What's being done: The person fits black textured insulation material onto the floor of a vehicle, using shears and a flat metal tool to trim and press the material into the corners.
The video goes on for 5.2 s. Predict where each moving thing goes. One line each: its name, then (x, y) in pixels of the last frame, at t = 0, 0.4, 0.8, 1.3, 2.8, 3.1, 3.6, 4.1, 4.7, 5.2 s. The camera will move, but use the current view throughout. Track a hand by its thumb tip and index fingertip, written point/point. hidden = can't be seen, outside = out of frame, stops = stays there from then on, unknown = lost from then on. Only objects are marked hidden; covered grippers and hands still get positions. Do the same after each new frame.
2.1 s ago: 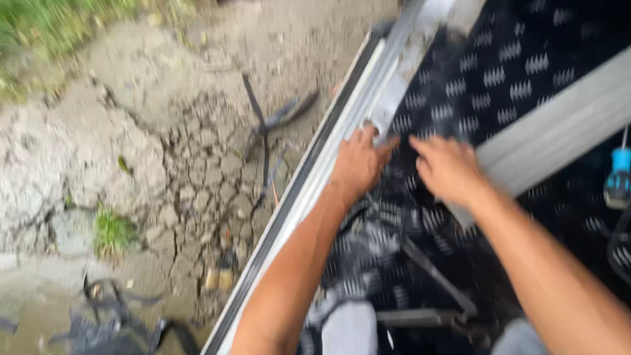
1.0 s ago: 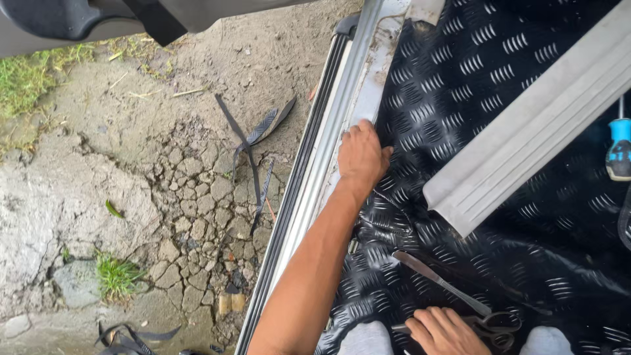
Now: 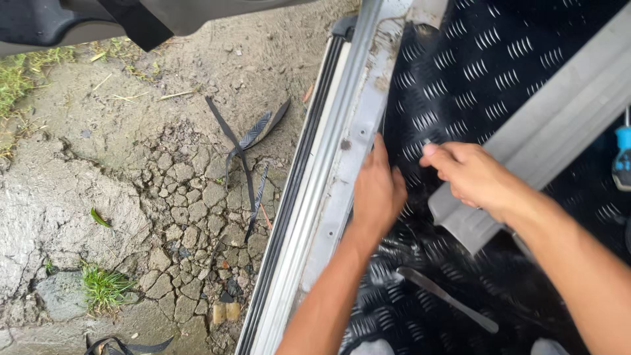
large metal shears: (490, 209) (437, 169) (443, 175) (456, 146) (453, 150) (438, 153) (446, 167) (436, 173) (434, 190) (457, 179)
black diamond-textured floor mat: (503, 247) (422, 200) (437, 207) (445, 200) (430, 204) (407, 192) (436, 191) (455, 193) (462, 190) (468, 207)
left hand: (393, 172)/(374, 137) (396, 193)/(381, 164) (356, 157)/(349, 146) (376, 153)/(362, 145) (383, 176)/(367, 144) (392, 185)/(378, 151) (371, 147)/(364, 147) (367, 140)/(361, 141) stops
right hand: (430, 146)/(424, 161) (391, 156)/(385, 149) (414, 185)/(393, 144) (401, 148)/(403, 144) (392, 151)/(408, 161) (390, 153)/(399, 162) (388, 144)/(406, 155) (395, 145)/(404, 157) (389, 145)/(395, 156) (388, 142)/(403, 149)

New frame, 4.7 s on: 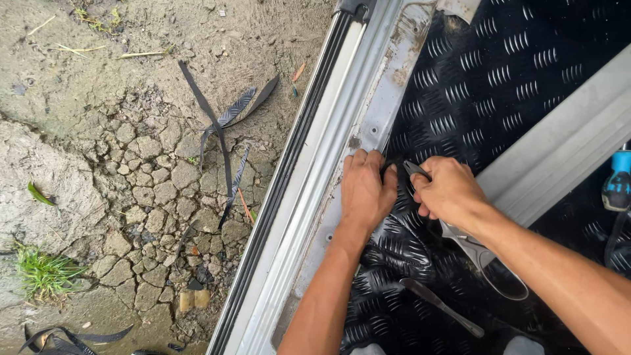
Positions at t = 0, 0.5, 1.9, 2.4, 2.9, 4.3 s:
large metal shears: (461, 232) (481, 219) (514, 167) (528, 174) (502, 93) (502, 93)
black diamond-textured floor mat: (493, 237) (496, 253) (477, 249) (482, 246) (487, 227) (485, 220)
left hand: (392, 168)/(383, 167) (392, 170)/(383, 169) (395, 166)/(384, 163) (399, 177)/(381, 165) (397, 168)/(382, 159) (398, 180)/(397, 178)
right hand: (414, 176)/(417, 187) (413, 172)/(424, 179) (409, 171)/(427, 175) (442, 157)/(452, 154) (413, 150)/(425, 126) (410, 167)/(425, 144)

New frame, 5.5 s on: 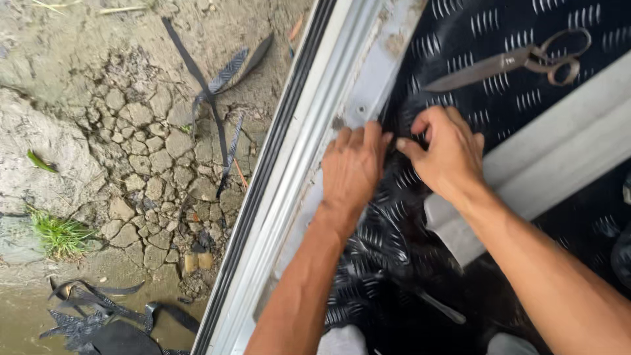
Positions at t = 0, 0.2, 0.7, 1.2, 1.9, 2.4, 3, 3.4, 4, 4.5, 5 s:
large metal shears: (515, 61) (515, 61) (515, 61) (521, 63) (506, 80) (472, 67) (460, 68) (532, 98) (481, 73) stops
black diamond-textured floor mat: (483, 227) (482, 227) (483, 233) (487, 239) (477, 227) (471, 227) (468, 230) (474, 229) (464, 222) stops
left hand: (390, 139)/(374, 144) (394, 155)/(374, 137) (386, 167)/(372, 143) (388, 162)/(375, 155) (382, 156)/(370, 154) (379, 156)/(369, 151) (376, 156)/(366, 152) (381, 157)/(367, 153) (384, 165)/(363, 148) (387, 162)/(364, 157) (372, 148)/(365, 152)
right hand: (401, 150)/(417, 136) (402, 149)/(419, 132) (402, 162)/(417, 132) (476, 94)/(460, 65) (432, 137)/(405, 134) (423, 129)/(396, 133) (407, 141)/(414, 128) (445, 137)/(432, 114) (393, 154)/(389, 89) (395, 141)/(391, 89) (378, 129)/(388, 82)

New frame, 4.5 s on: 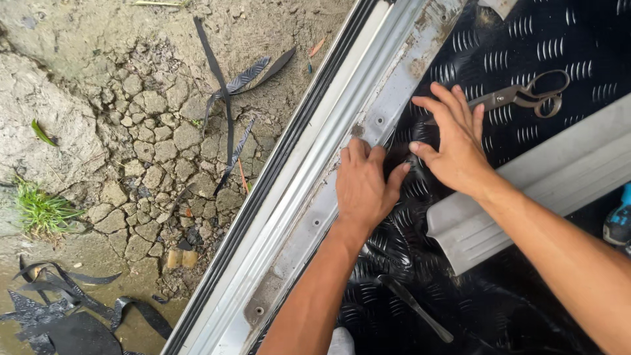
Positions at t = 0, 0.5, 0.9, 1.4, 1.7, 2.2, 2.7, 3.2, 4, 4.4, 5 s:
left hand: (404, 171)/(382, 164) (393, 155)/(385, 159) (391, 153)/(381, 155) (393, 156)/(380, 157) (390, 158)/(380, 154) (388, 152)/(381, 142) (396, 167)/(386, 148) (391, 157)/(391, 154) (396, 155)/(393, 148) (398, 160)/(404, 151) (399, 176)/(400, 133)
right hand: (412, 154)/(416, 104) (398, 140)/(415, 97) (399, 148)/(410, 95) (438, 142)/(441, 119) (404, 165)/(394, 135) (392, 147)/(390, 115) (394, 144)/(391, 115) (404, 148)/(394, 116) (408, 151)/(401, 138) (416, 152)/(412, 142) (412, 168)/(417, 146)

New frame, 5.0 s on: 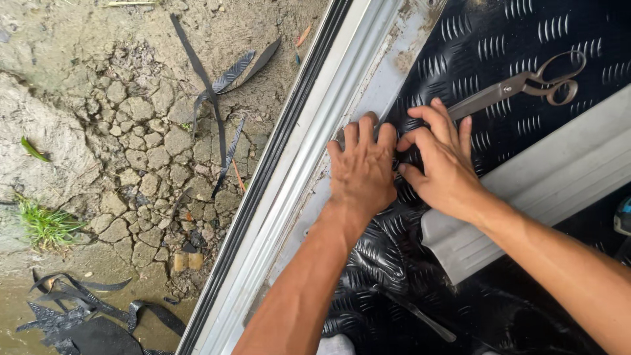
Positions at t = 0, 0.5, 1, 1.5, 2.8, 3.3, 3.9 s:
left hand: (389, 181)/(386, 139) (381, 181)/(386, 139) (388, 181)/(387, 135) (387, 179)/(391, 137) (384, 182)/(391, 139) (384, 175)/(370, 158) (378, 169)/(373, 163)
right hand: (402, 171)/(405, 149) (401, 169)/(402, 144) (398, 173)/(401, 146) (403, 165)/(406, 146) (398, 177)/(409, 123) (396, 176)/(386, 107) (397, 159)/(384, 144)

